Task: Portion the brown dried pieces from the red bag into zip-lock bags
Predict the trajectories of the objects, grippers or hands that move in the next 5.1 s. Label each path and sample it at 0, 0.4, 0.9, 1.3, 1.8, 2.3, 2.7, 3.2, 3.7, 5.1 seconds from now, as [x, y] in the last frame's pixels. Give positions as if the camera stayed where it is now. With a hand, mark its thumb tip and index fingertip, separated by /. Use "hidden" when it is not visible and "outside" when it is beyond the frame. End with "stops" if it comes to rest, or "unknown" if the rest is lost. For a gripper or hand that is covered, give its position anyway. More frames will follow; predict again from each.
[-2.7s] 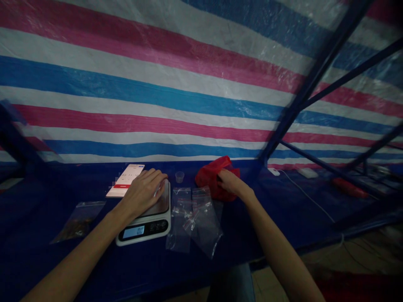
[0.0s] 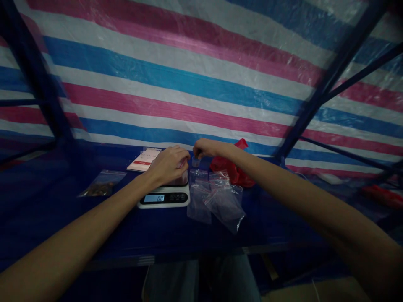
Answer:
red plastic bag: [233, 169] [233, 169] [233, 169] [233, 169] [233, 169] [233, 164] [230, 167] [232, 163] [232, 161] [239, 147]
left hand: [185, 162]/[188, 162] [185, 163]/[188, 163] [186, 162]/[188, 163] [186, 162]/[189, 163] [186, 161]/[189, 160] [189, 162]/[193, 157] [195, 173]/[205, 170] [198, 188]/[211, 187] [196, 180]/[209, 175] [199, 182]/[203, 181]
right hand: [200, 158]/[195, 159] [200, 159]/[194, 158] [193, 158]/[188, 158] [190, 151]/[192, 157] [204, 131]/[204, 138] [243, 163]/[234, 162] [233, 172]/[227, 164] [238, 163]/[231, 165] [235, 161]/[232, 159] [200, 135]/[200, 134]

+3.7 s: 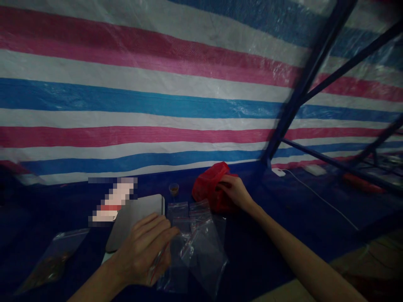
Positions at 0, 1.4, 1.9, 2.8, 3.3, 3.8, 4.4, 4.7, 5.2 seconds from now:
left hand: [164, 243]/[179, 234] [169, 241]/[173, 239] [168, 245]/[173, 242] [168, 237]/[172, 237] [160, 227]/[169, 224] [165, 225]/[175, 215] [167, 232]/[178, 225] [169, 237]/[178, 231] [177, 236]/[179, 237]
right hand: [216, 186]/[213, 184] [175, 162]/[175, 162] [172, 156]/[170, 162] [164, 168]/[162, 185] [168, 160]/[161, 157] [284, 194]/[276, 186] [287, 211]/[284, 210] [244, 208]/[240, 206] [181, 178]/[181, 179]

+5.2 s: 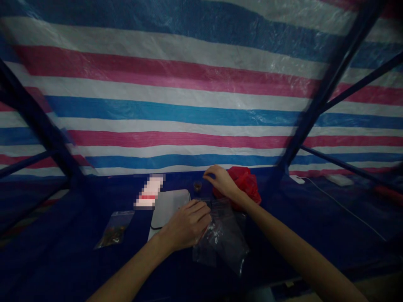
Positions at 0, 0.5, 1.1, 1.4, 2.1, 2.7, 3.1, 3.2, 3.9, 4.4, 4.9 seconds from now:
red plastic bag: [241, 185] [234, 188] [235, 190] [237, 195] [237, 192] [240, 193] [239, 191] [240, 193] [236, 191] [239, 192] [235, 191]
left hand: [206, 221]/[208, 222] [199, 212]/[203, 212] [204, 220]/[207, 222] [207, 221]/[208, 224] [199, 214]/[202, 216] [196, 208]/[195, 212] [196, 206]/[192, 211] [195, 205]/[191, 211] [193, 203]/[192, 204] [209, 224]/[211, 226] [217, 246]/[221, 248]
right hand: [205, 176]/[205, 177] [239, 185]/[233, 188] [247, 186]/[239, 191] [247, 192]/[242, 194] [241, 201]/[242, 199] [240, 185]/[240, 187] [237, 185]/[236, 189] [237, 184]/[239, 190] [238, 191]/[229, 190] [240, 178]/[238, 176] [237, 183]/[235, 181]

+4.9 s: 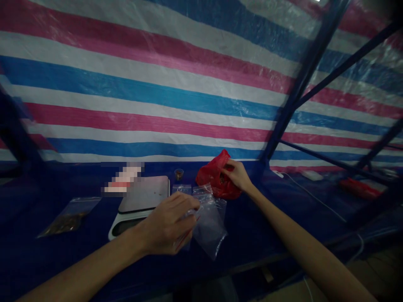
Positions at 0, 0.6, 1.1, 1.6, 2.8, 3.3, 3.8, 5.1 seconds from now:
left hand: [191, 224]/[195, 226] [198, 233]/[197, 237] [201, 247]/[197, 252] [205, 260]/[201, 259] [199, 246]/[199, 255] [201, 242]/[200, 253] [200, 242]/[199, 252] [199, 250]/[198, 252]
right hand: [219, 169]/[218, 167] [231, 156]/[231, 156] [183, 164]/[181, 166] [181, 170]/[178, 173] [227, 163]/[225, 164] [211, 174]/[209, 168] [211, 171]/[207, 167] [179, 171]/[177, 171]

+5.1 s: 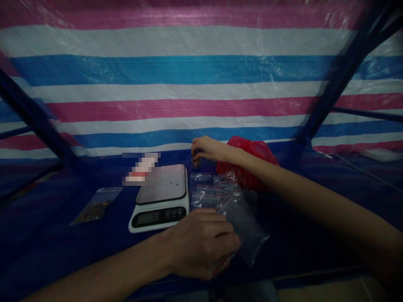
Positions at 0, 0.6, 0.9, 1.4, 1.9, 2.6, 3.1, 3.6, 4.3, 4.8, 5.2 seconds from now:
clear zip-lock bag: [242, 225] [242, 225] [242, 225] [242, 225] [242, 225] [242, 225] [232, 219] [221, 206] [222, 211] [219, 206] [201, 189]
left hand: [227, 250]/[225, 253] [227, 242]/[227, 253] [228, 239]/[228, 249] [213, 210]/[223, 210] [220, 214]/[245, 217] [227, 225]/[243, 222] [231, 227]/[233, 227] [221, 212]/[225, 218] [227, 223]/[219, 226] [221, 210]/[218, 213] [195, 165]/[195, 176]
right hand: [195, 158]/[194, 159] [221, 100]/[212, 106] [247, 134]/[244, 151] [238, 166]/[231, 164] [239, 152]/[238, 152] [235, 163]/[228, 163] [241, 157]/[237, 162] [247, 147]/[244, 149] [195, 152]/[193, 156] [194, 142]/[190, 138] [205, 146]/[198, 147]

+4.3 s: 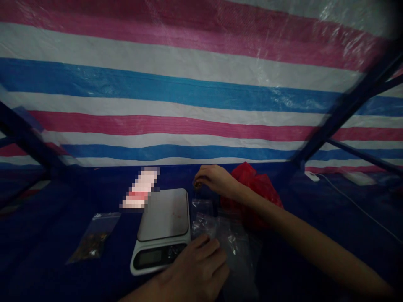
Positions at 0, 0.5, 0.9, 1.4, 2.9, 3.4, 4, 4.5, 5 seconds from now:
clear zip-lock bag: [222, 245] [220, 244] [206, 233] [191, 218] [204, 219] [203, 220] [201, 223] [199, 220] [185, 211]
left hand: [228, 268]/[221, 271] [226, 261]/[222, 262] [204, 215]/[202, 224] [193, 197]/[186, 207] [209, 204]/[202, 204] [208, 206]/[205, 208] [198, 202]/[202, 198] [196, 211]/[209, 193] [192, 214]/[208, 200]
right hand: [198, 179]/[196, 183] [198, 168]/[194, 162] [215, 193]/[206, 190] outside [205, 200]/[204, 198] [209, 205]/[202, 201] [206, 218]/[202, 219] [205, 226]/[194, 222] [183, 255]/[185, 225]

